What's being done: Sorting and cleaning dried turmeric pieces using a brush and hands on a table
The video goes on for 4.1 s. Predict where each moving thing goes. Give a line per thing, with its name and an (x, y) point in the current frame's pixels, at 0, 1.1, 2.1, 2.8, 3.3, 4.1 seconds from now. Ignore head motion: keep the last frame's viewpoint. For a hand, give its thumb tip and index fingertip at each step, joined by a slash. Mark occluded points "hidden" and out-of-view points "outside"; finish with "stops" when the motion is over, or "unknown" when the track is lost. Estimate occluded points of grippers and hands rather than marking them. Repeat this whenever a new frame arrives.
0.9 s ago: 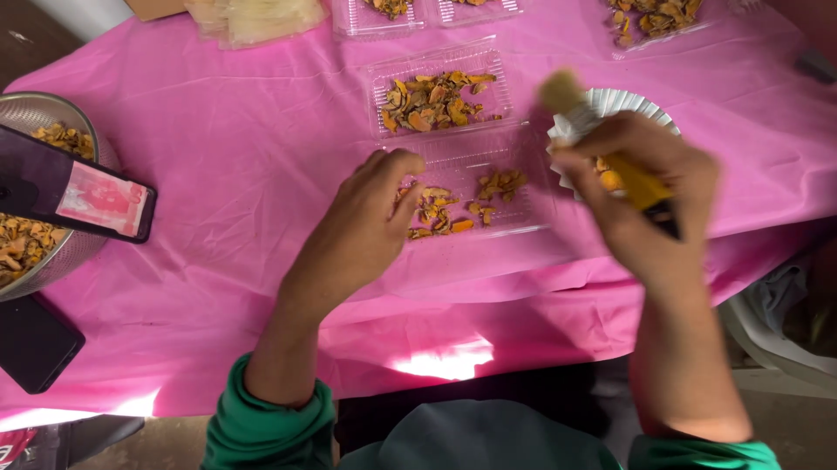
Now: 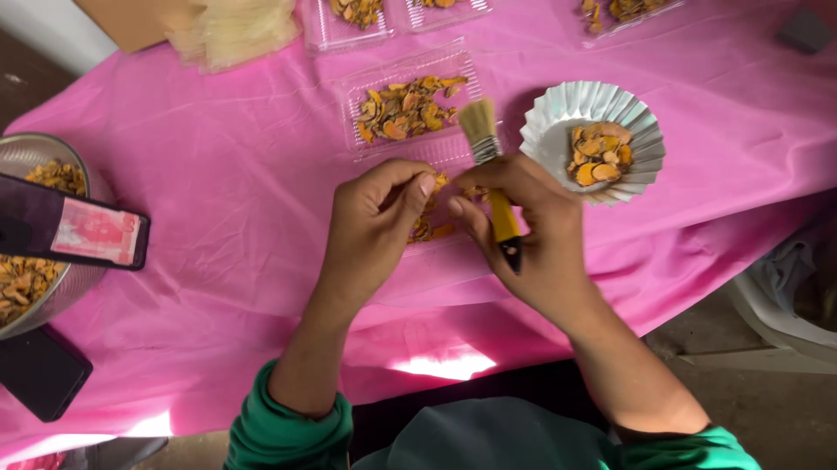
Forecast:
yellow-handled paintbrush: (494, 189) (548, 249) (511, 272) (505, 226) (492, 227) (519, 300)
small dried turmeric slice: (439, 180) (435, 206) (425, 183) (436, 201) (444, 215) (421, 217)
left hand: (427, 180)/(438, 189) (427, 205)/(435, 207) (415, 191)/(431, 200) (443, 229)/(461, 226) (439, 221)/(444, 233) (411, 232)/(425, 238)
right hand: (456, 200)/(461, 195) (539, 249)/(544, 228) (512, 273)/(495, 256) (457, 229)/(456, 222) (454, 233)/(451, 232) (510, 295)/(490, 283)

